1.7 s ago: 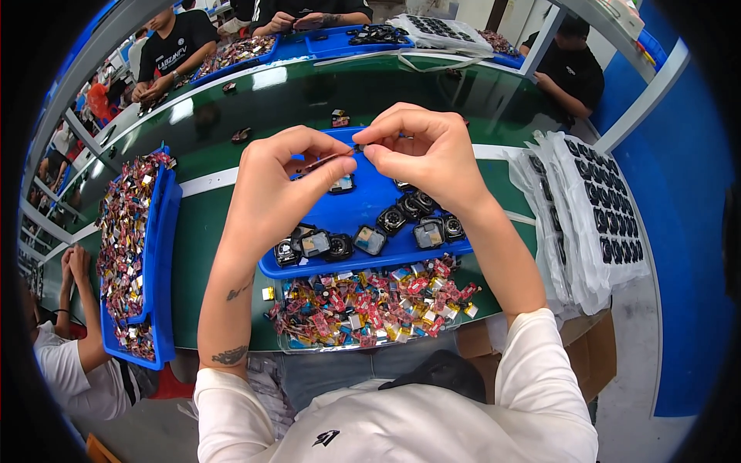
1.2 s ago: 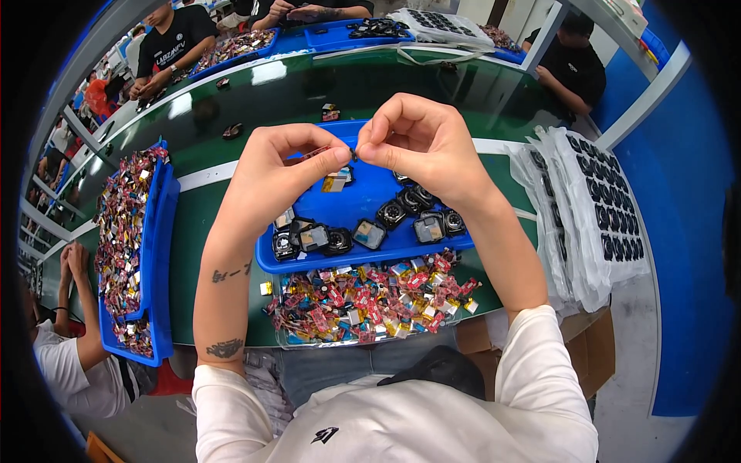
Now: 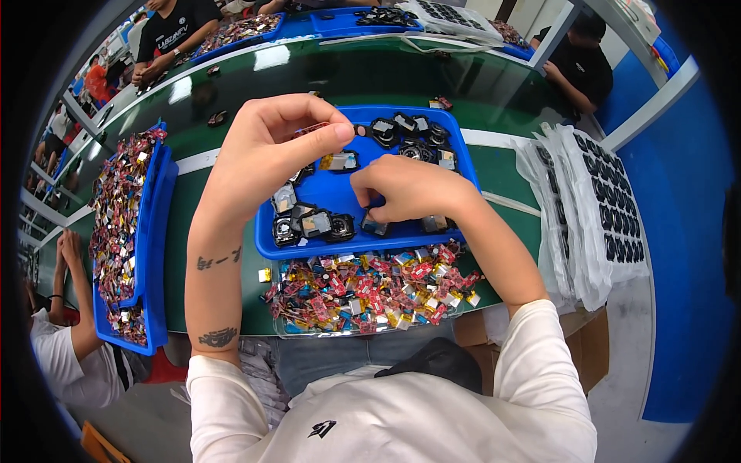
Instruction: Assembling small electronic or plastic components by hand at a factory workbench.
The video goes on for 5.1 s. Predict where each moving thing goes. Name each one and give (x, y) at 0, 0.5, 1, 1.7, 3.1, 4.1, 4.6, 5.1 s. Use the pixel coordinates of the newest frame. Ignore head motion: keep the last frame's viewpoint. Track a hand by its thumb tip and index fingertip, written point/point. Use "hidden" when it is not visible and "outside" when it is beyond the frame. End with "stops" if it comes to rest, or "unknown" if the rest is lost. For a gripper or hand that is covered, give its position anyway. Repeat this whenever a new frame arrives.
red circuit board with battery: (318, 128) (330, 124) (321, 128) (328, 127) (380, 106) (487, 113) (450, 116) (450, 116)
black plastic watch casing: (374, 223) (382, 110) (364, 133) (359, 125) (378, 108) (489, 113) (451, 118) (451, 118)
left hand: (346, 131)/(346, 134) (353, 123)/(351, 122) (352, 124)/(348, 124) (341, 119)/(342, 122) (364, 120)/(351, 116) (307, 80)/(294, 113) (322, 80)/(311, 116) (350, 118)/(336, 131)
right hand: (379, 211)/(367, 202) (390, 107)/(394, 100) (380, 124)/(365, 90) (361, 131)/(353, 106) (384, 112)/(387, 103) (493, 107)/(497, 112) (366, 246)/(361, 233) (354, 244)/(343, 236)

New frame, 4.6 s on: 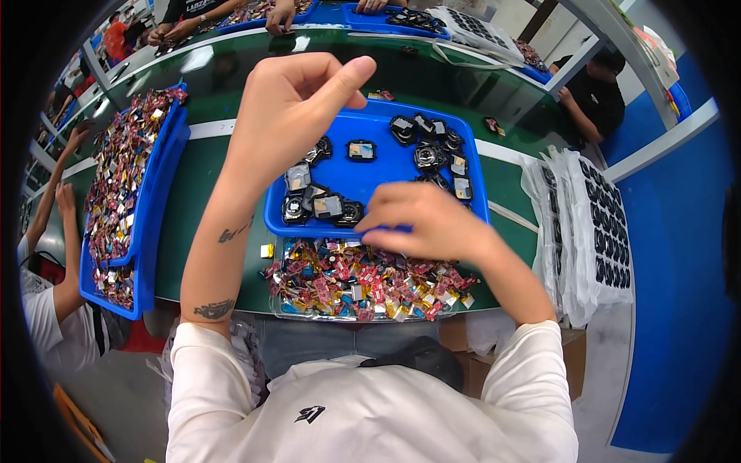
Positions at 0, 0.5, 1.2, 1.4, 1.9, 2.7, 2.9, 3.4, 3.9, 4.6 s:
red circuit board with battery: hidden hidden (410, 107) (407, 118) (409, 102) (384, 114) (367, 123) (373, 121) (339, 99) (337, 102)
black plastic watch casing: (415, 194) (415, 194) (415, 194) (415, 194) (415, 194) (415, 194) (415, 194) (415, 194) (415, 194) (400, 137)
left hand: (374, 66)/(352, 99) (393, 107)/(375, 117) (393, 118)/(392, 100) (393, 118)/(396, 105) (395, 113)/(387, 105) (394, 121)/(378, 115) (398, 131)/(392, 124) (397, 130)/(392, 122) (370, 106)/(363, 104) (375, 109)/(368, 111)
right hand: (377, 234)/(372, 220) (366, 230)/(357, 220) (431, 100)/(427, 83) (416, 127)/(415, 99) (431, 103)/(432, 91) (426, 117)/(421, 99) (419, 122)/(418, 98) (418, 122)/(412, 125) (436, 130)/(442, 129) (387, 143)/(380, 144)

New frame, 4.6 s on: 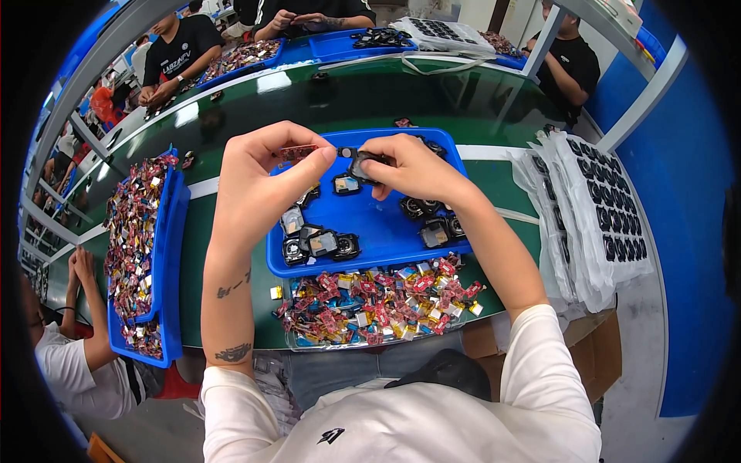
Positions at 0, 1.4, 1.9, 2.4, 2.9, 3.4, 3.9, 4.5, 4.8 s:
red circuit board with battery: (296, 153) (344, 160) (364, 149) (360, 144) (360, 138) (449, 102) (446, 119) (404, 134) (404, 134)
black plastic watch casing: (369, 167) (374, 153) (379, 146) (363, 147) (362, 138) (451, 103) (448, 120) (403, 137) (403, 137)
left hand: (331, 151)/(327, 153) (352, 157)/(344, 152) (357, 161)/(356, 158) (353, 154)/(335, 147) (356, 149)/(325, 159) (279, 114)/(266, 148) (302, 111)/(301, 137) (331, 138)/(332, 132) (339, 158)/(335, 153)
right hand: (363, 174)/(358, 175) (369, 150)/(353, 137) (375, 139)/(361, 127) (370, 145)/(359, 126) (372, 143)/(361, 126) (449, 97)/(449, 98) (452, 107)/(453, 116) (339, 277)/(326, 272) (338, 253)/(333, 245)

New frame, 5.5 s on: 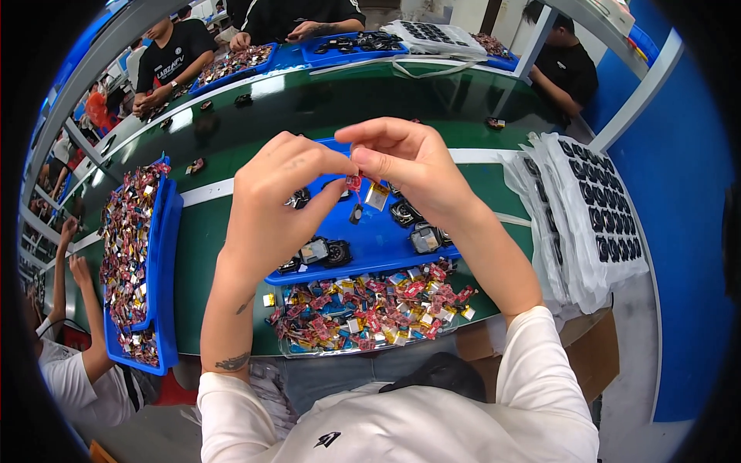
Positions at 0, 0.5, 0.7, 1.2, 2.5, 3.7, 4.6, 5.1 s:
red circuit board with battery: (353, 182) (331, 170) (337, 170) (323, 172) (310, 179) (338, 166) (351, 155) (350, 149)
left hand: (333, 179)/(346, 169) (323, 173)/(323, 165) (328, 180)/(332, 165) (342, 174)/(336, 175) (336, 169)/(330, 171) (337, 166)/(335, 169) (345, 163)/(338, 159) (335, 158)/(334, 152)
right hand: (357, 155)/(342, 134) (353, 167)/(348, 149) (356, 169)/(352, 156) (364, 169)/(358, 161) (361, 159)/(354, 149) (359, 162)/(347, 145) (361, 154)/(355, 139) (356, 157)/(352, 139)

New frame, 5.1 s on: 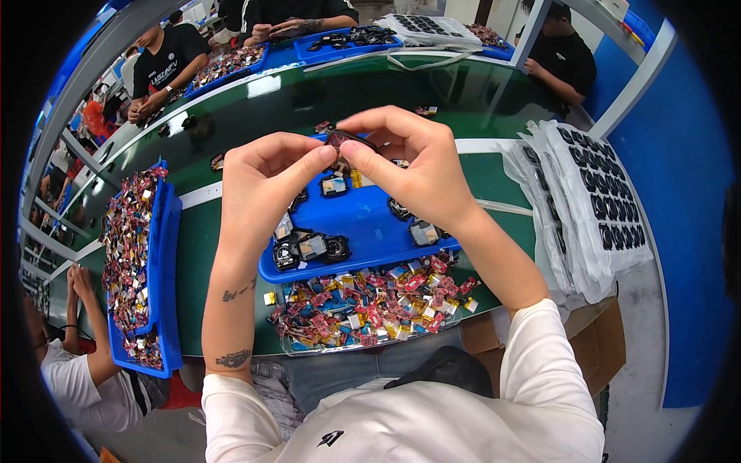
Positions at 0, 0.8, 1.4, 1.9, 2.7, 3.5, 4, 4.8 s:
red circuit board with battery: (339, 141) (353, 221) (483, 102) (480, 113) (458, 111) stops
black plastic watch casing: (347, 144) (355, 221) (486, 102) (482, 112) (460, 113) stops
red circuit board with battery: hidden hidden hidden hidden (368, 264) (339, 162) (329, 162) (296, 164)
left hand: (327, 152)/(325, 146) (342, 216)/(343, 212) (301, 156)/(308, 133) (285, 137)/(291, 148) (329, 167)/(312, 187) (318, 162)/(317, 157) (325, 163)/(317, 158) (327, 168)/(330, 162)
right hand: (347, 149)/(342, 131) (369, 235)/(359, 234) (486, 103)/(486, 98) (488, 109)/(490, 105) (368, 267)/(368, 260) (344, 171)/(344, 174) (361, 149)/(354, 137) (352, 149)/(361, 158)

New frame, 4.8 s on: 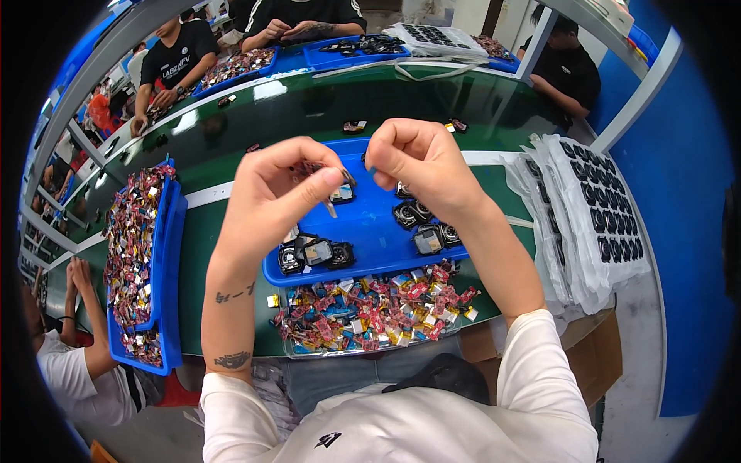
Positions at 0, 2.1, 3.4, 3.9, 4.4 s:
red circuit board with battery: (310, 170) (328, 146) (342, 137) (345, 148) (436, 75)
black plastic watch casing: (342, 193) (340, 138) (347, 137) (343, 149) (439, 75)
left hand: (340, 176)/(342, 171) (331, 157)/(327, 151) (338, 149)/(322, 129) (333, 158)/(331, 155) (312, 142)/(310, 114)
right hand: (364, 159)/(372, 168) (349, 143)/(346, 124) (355, 145)/(361, 126) (356, 150)/(353, 133) (449, 83)/(444, 77)

